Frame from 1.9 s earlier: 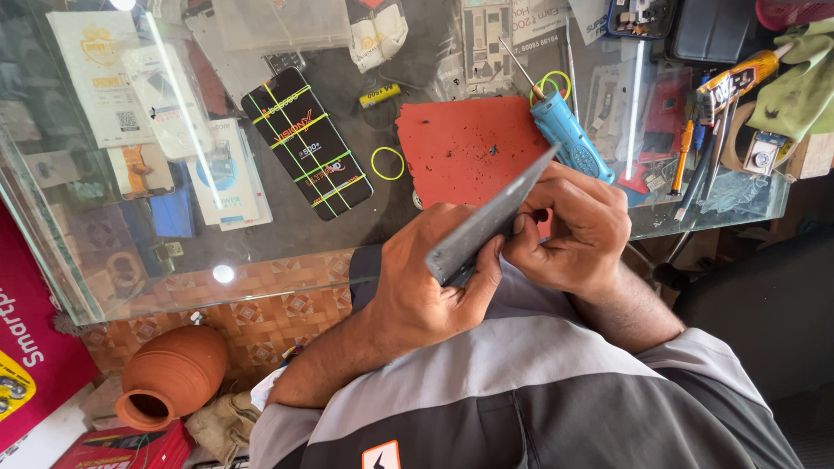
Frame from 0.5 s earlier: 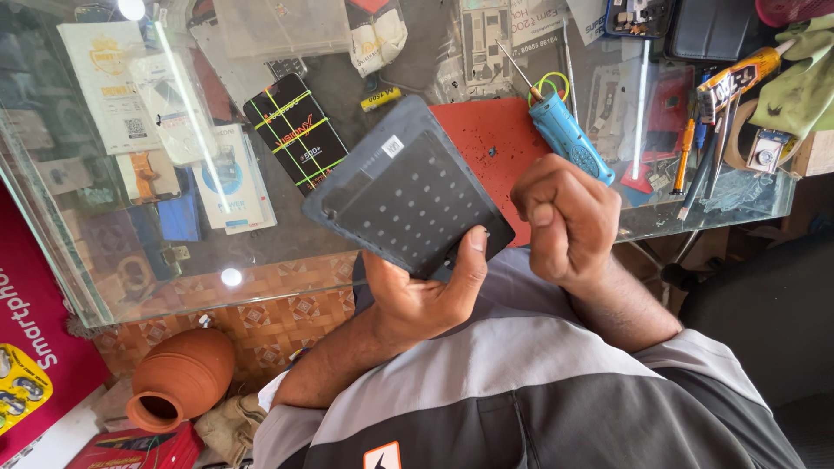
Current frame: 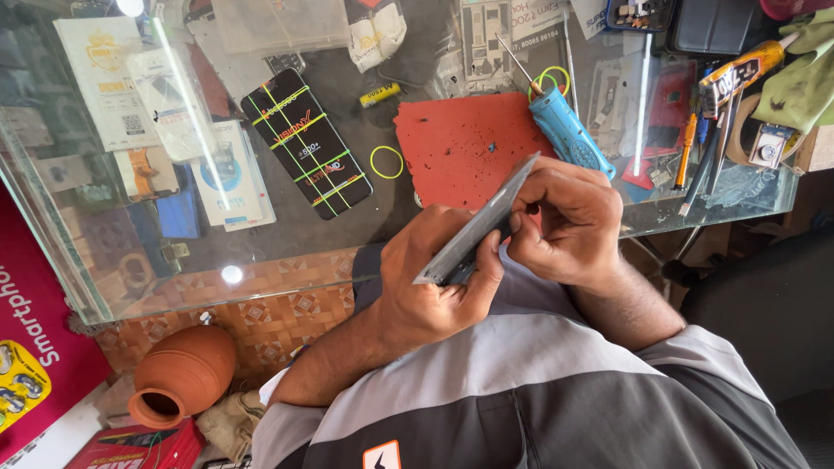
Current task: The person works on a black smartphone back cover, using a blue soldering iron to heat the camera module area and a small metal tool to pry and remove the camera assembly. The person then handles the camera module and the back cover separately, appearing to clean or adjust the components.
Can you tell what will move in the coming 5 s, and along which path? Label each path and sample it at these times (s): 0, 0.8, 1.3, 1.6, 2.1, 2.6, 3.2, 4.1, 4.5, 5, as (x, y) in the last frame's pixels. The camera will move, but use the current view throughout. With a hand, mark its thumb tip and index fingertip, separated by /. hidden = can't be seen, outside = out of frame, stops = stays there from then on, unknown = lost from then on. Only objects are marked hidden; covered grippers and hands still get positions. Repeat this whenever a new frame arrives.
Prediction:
black smartphone back cover: (477, 224) (450, 219) (452, 235) (469, 259) (461, 270) (446, 239) (445, 230) (428, 215) (441, 210) (435, 204)
left hand: (498, 236)/(470, 215) (490, 239)/(482, 221) (486, 240)/(478, 231) (498, 243)/(469, 224) (494, 245)/(467, 230) (488, 242)/(481, 233) (487, 239)/(482, 228) (482, 237)/(470, 224) (487, 238)/(475, 227) (485, 233)/(475, 220)

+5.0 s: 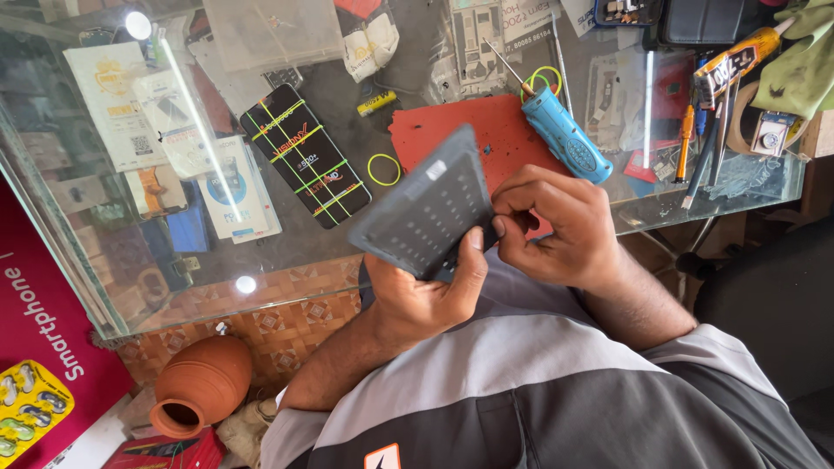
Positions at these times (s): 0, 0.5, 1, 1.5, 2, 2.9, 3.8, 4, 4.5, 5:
black smartphone back cover: (427, 207) (436, 209) (429, 202) (432, 200) (383, 173) (389, 164) (469, 268) (462, 267) (437, 251) (415, 213)
left hand: (477, 234)/(466, 222) (479, 231)/(470, 222) (475, 230)/(466, 219) (479, 226)/(461, 211) (453, 219)/(418, 198) (461, 210)/(430, 190) (491, 230)/(473, 219) (491, 237)/(469, 221) (484, 229)/(459, 212) (473, 223)/(464, 214)
right hand: (501, 215)/(504, 207) (506, 198)/(518, 200) (503, 199)/(510, 195) (508, 193)/(503, 193) (522, 183)/(522, 205) (522, 209)/(511, 187) (509, 226)/(504, 218) (519, 225)/(503, 219) (505, 216)/(500, 218) (509, 220)/(496, 217)

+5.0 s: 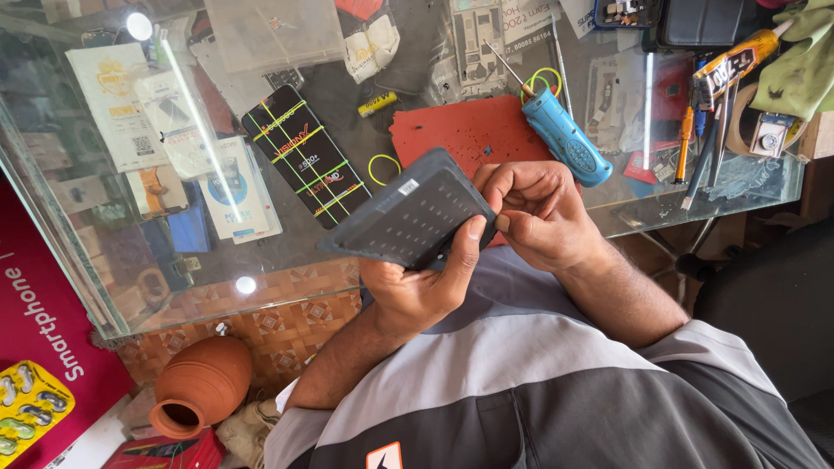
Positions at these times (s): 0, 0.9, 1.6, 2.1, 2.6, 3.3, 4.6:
black smartphone back cover: (414, 214) (433, 249) (403, 227) (459, 269) (426, 244) (441, 250) (425, 263)
right hand: (508, 220)/(496, 217) (498, 222)/(497, 220) (502, 226)/(486, 215) (480, 225)/(495, 216) (498, 218)/(494, 214) stops

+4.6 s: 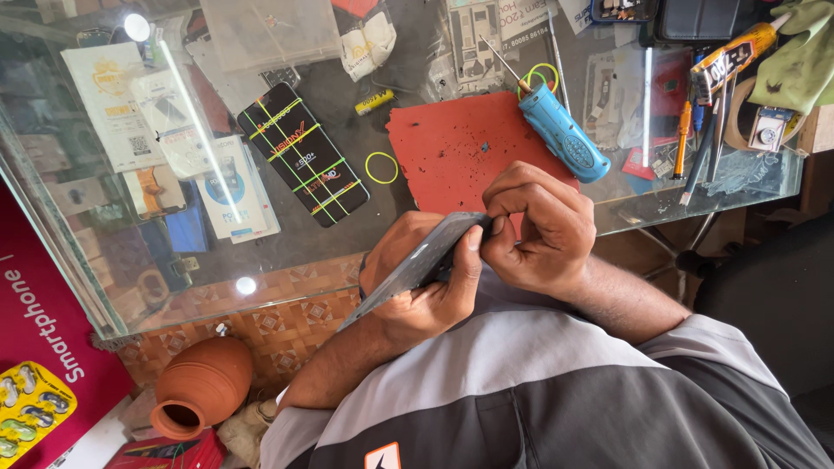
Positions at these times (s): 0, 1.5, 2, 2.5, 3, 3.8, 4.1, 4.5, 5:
black smartphone back cover: (422, 263) (459, 329) (440, 326) (428, 314) (427, 312) (412, 295) (408, 289) (385, 267) (340, 195)
left hand: (476, 229)/(464, 225) (488, 281)/(460, 260) (479, 271)/(452, 255) (475, 248)/(444, 246) (475, 244)/(441, 245) (470, 242)/(429, 241) (464, 240)/(427, 235) (450, 237)/(447, 228) (422, 218)/(413, 215)
right hand: (496, 212)/(496, 210) (496, 227)/(492, 234) (499, 228)/(494, 234) (499, 231)/(493, 231) (503, 230)/(495, 231) (502, 230)/(492, 229) (504, 231)/(492, 229) (500, 229)/(492, 225) (536, 204)/(530, 218)

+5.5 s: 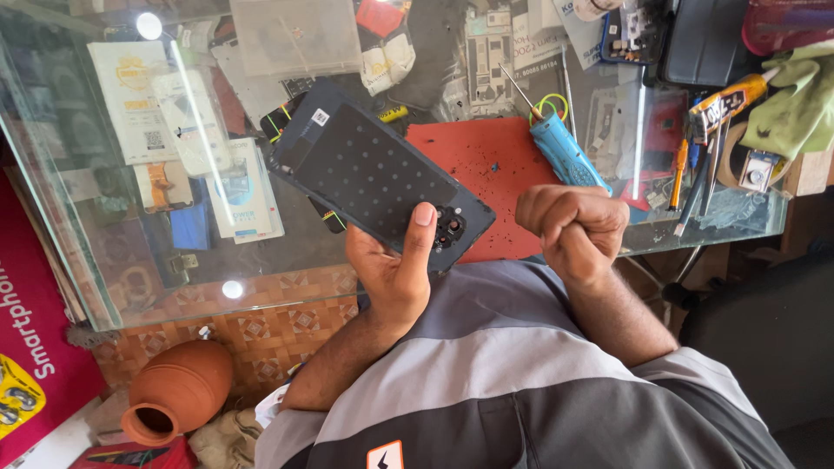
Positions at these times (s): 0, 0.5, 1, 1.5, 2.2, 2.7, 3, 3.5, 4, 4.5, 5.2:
black smartphone back cover: (378, 173) (378, 179) (415, 155) (480, 109) (490, 121) (499, 125) (510, 130) (471, 125) (526, 163) (499, 146) (507, 137)
left hand: (425, 213)/(408, 198) (451, 224)/(425, 210) (457, 241)/(417, 177) (485, 224)/(478, 201) (493, 228)/(482, 206) (491, 232)/(483, 212) (491, 230)/(483, 211) (487, 229)/(482, 214) (498, 236)/(490, 217) (490, 229)/(483, 219) (488, 232)/(483, 217)
right hand: (559, 230)/(555, 242) (544, 227)/(529, 216) (504, 213)/(504, 208) (514, 203)/(513, 206) (510, 207)/(515, 217) (506, 219)/(512, 219) (509, 213)/(515, 218) (512, 219)/(507, 219) (513, 217)/(518, 219) (500, 215)/(511, 211) (506, 222)/(520, 222)

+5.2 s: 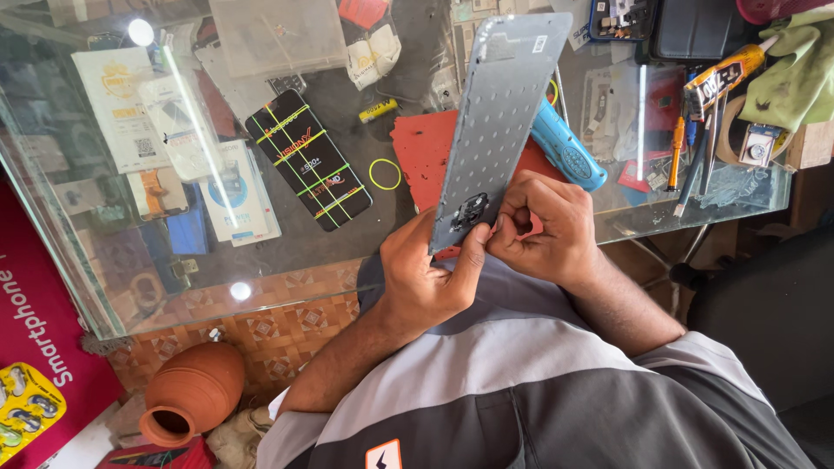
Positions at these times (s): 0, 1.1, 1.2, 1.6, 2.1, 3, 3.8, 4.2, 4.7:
black smartphone back cover: (496, 128) (413, 92) (413, 86) (414, 79) (410, 79) (383, 70) (344, 80) (301, 106) (331, 102)
blue soldering iron tool with metal tip: (563, 145) (563, 145) (553, 135) (556, 141) (524, 186) (497, 224) stops
left hand: (481, 227)/(475, 212) (438, 185)/(428, 165) (432, 178)/(423, 161) (418, 171)/(412, 159) (416, 170)/(411, 157) (408, 169)/(403, 161) (409, 172)/(405, 157) (414, 174)/(407, 159) (425, 177)/(421, 165)
right hand: (501, 214)/(516, 213) (541, 145)/(576, 104) (534, 144)/(565, 105) (546, 149)/(551, 129) (515, 204)/(525, 162) (492, 239)/(496, 192) (488, 238)/(494, 191) stops

